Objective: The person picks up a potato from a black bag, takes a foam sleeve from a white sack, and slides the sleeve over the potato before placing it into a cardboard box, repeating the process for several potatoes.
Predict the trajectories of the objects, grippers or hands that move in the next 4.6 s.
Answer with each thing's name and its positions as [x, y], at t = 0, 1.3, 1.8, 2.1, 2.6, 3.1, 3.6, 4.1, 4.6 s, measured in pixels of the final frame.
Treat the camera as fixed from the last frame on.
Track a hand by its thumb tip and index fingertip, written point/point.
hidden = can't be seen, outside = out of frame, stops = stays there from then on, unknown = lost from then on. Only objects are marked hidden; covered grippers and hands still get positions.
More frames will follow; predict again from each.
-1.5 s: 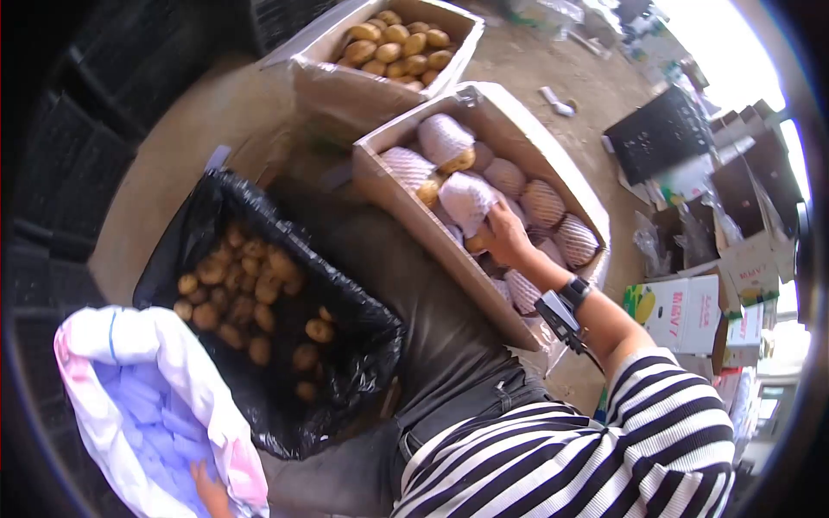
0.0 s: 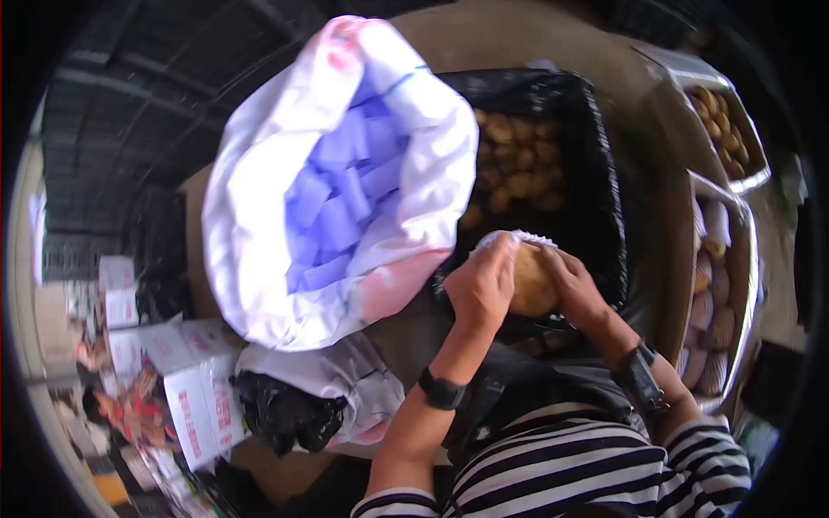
yellow potato: hidden [545, 147] [538, 164] [549, 220] [544, 244] [714, 302] hidden hidden hidden
lavender foam net sleeve: hidden [432, 166] [430, 177] [502, 221] [526, 220] [714, 284] [709, 283] [702, 283] [696, 282]
yellow potato: hidden hidden hidden hidden hidden hidden [547, 162] [499, 204] [563, 281]
lavender foam net sleeve: hidden hidden hidden hidden hidden hidden [349, 219] [351, 200] [562, 272]
left hand: [517, 248]/[508, 237] [440, 187]/[439, 171] [438, 185]/[437, 158] [496, 229]/[501, 205] [523, 232]/[515, 220] [328, 233]/[332, 215] [353, 238]/[349, 226] [349, 227]/[345, 206] [567, 300]/[554, 302]
right hand: [545, 248]/[523, 253] [546, 149]/[556, 131] [541, 154]/[534, 152] [535, 250]/[526, 216] [528, 271]/[540, 223] [704, 310]/[722, 295] [546, 187]/[544, 169] [499, 211]/[494, 208] [558, 282]/[558, 263]

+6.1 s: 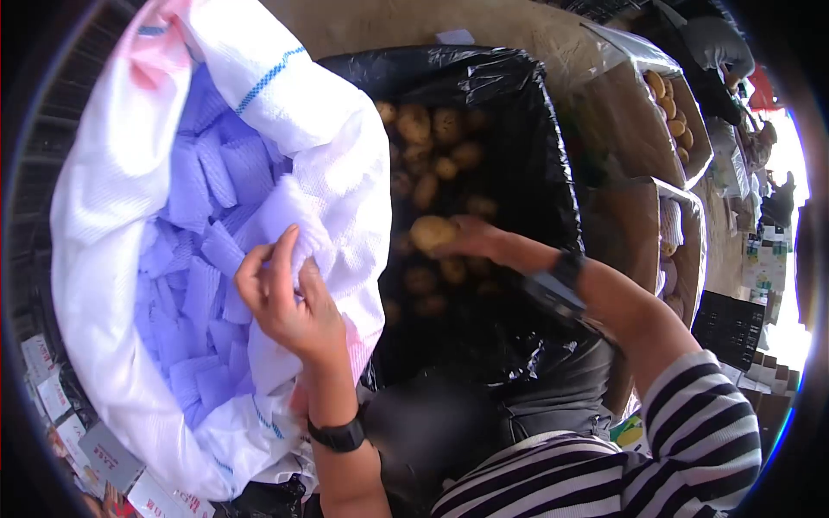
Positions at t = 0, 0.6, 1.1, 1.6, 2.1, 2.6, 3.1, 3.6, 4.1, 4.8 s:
yellow potato: [433, 234] [517, 336] [670, 276] hidden hidden hidden hidden hidden hidden hidden
lavender foam net sleeve: [288, 227] [514, 332] [671, 269] hidden hidden hidden hidden hidden hidden hidden
yellow potato: hidden hidden hidden [447, 128] [431, 205] [477, 329] [719, 251] hidden hidden hidden
lavender foam net sleeve: hidden hidden hidden [246, 222] [276, 222] [445, 299] [723, 248] [690, 230] stops
lavender foam net sleeve: hidden hidden hidden hidden hidden hidden hidden [336, 203] [283, 250] [331, 251]
left hand: [300, 261]/[289, 234] [473, 359]/[466, 347] [174, 268]/[159, 260] [267, 251]/[250, 219] [290, 260]/[280, 214] [431, 305]/[422, 291] [227, 257]/[223, 233] [299, 254]/[294, 213] [294, 266]/[293, 224] [350, 285]/[348, 254]
right hand: [431, 251]/[441, 237] [524, 344]/[507, 319] [667, 292]/[667, 285] [440, 154]/[456, 134] [439, 198]/[425, 204] [499, 336]/[459, 309] [716, 265]/[739, 251] [560, 199]/[549, 174] [434, 136]/[436, 115] [511, 253]/[471, 259]

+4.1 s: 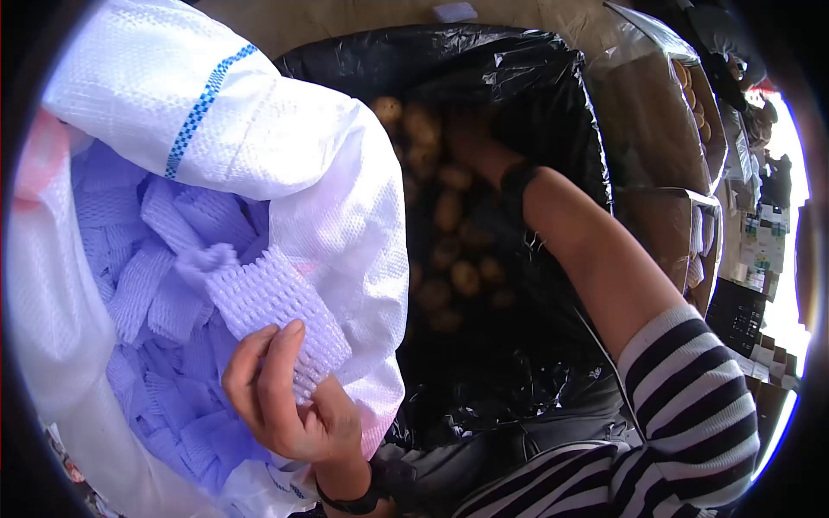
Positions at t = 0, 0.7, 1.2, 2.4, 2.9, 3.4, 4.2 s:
yellow potato: hidden [516, 325] [547, 366] [691, 287] stops
lavender foam net sleeve: [278, 317] [345, 345] [496, 313] [692, 270] stops
yellow potato: hidden hidden hidden hidden [453, 254] [541, 417] [707, 324]
lavender foam net sleeve: hidden hidden hidden [344, 303] [366, 309] [485, 351] [692, 307]
left hand: [302, 370]/[289, 324] [383, 403]/[380, 386] [533, 415]/[511, 398] [360, 318]/[328, 296] [372, 354]/[377, 324] [493, 399]/[488, 382] [231, 337]/[197, 311]
right hand: [440, 128]/[441, 103] [564, 318]/[508, 308] [537, 417]/[536, 338] [640, 278]/[648, 235] [457, 289]/[457, 237] [542, 454]/[524, 383] [703, 329]/[702, 327]

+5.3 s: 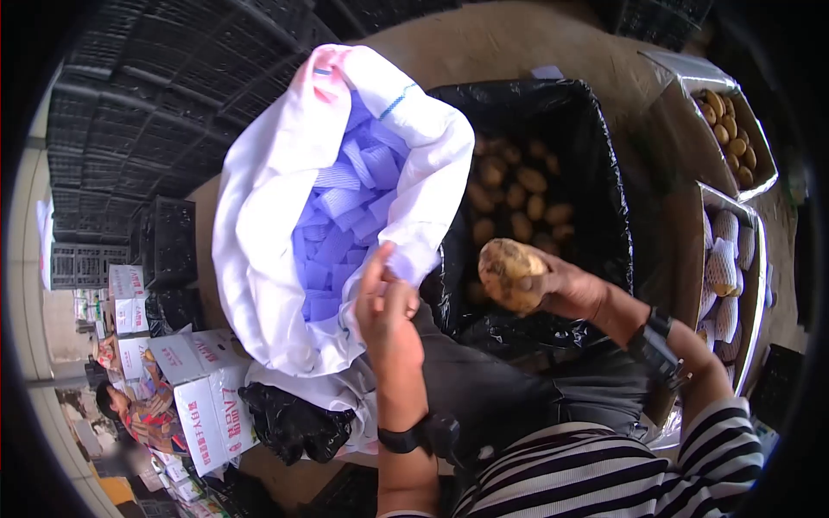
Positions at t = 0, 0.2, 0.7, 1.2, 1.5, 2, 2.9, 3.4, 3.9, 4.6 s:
yellow potato: [513, 275] [497, 307] [521, 313] [609, 313] [729, 372] hidden hidden hidden hidden hidden
lavender foam net sleeve: [404, 264] [452, 290] [490, 276] [612, 313] [731, 368] hidden hidden hidden hidden hidden
yellow potato: hidden hidden hidden hidden hidden hidden hidden hidden [537, 242] [596, 305]
lavender foam net sleeve: hidden hidden hidden hidden hidden [397, 175] [417, 200] [429, 192] [447, 206] [594, 300]
left hand: [404, 278]/[387, 246] [444, 307]/[438, 279] [485, 272]/[482, 265] [344, 189]/[330, 177] [331, 191]/[324, 186] [413, 210]/[385, 185] [395, 204]/[398, 192] [413, 201]/[412, 186] [453, 217]/[446, 202] [460, 231]/[449, 225]
right hand: [526, 284]/[490, 252] [513, 324]/[484, 284] [540, 325]/[509, 291] [628, 319]/[612, 298] [723, 381]/[732, 365] [708, 322]/[709, 317] [510, 180]/[497, 163] [471, 186]/[469, 177] [543, 254]/[535, 235] [596, 321]/[601, 292]

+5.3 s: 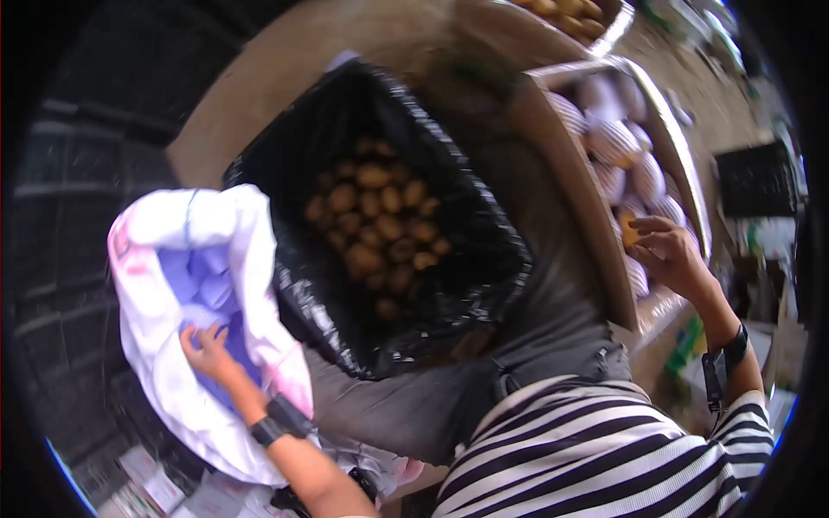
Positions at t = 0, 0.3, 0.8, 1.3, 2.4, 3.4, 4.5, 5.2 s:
yellow potato: hidden hidden [329, 216] [413, 319] hidden hidden hidden hidden
lavender foam net sleeve: [198, 320] [212, 303] [236, 283] [391, 295] hidden hidden hidden hidden
yellow potato: hidden hidden hidden hidden hidden [394, 330] [637, 242] hidden
lavender foam net sleeve: hidden hidden hidden hidden hidden [358, 318] [635, 237] hidden
left hand: [201, 329]/[194, 325] [217, 327]/[215, 320] [240, 304]/[226, 288] [383, 317]/[378, 313] [238, 347]/[230, 345] [360, 321]/[356, 311] [320, 285]/[309, 268] [302, 230]/[300, 229]
right hand: [632, 261]/[632, 252] [367, 199]/[360, 191] [334, 239]/[333, 204] [424, 339]/[407, 306] [408, 217]/[403, 202] [413, 342]/[378, 323] [630, 250]/[622, 209] [481, 289]/[470, 273]

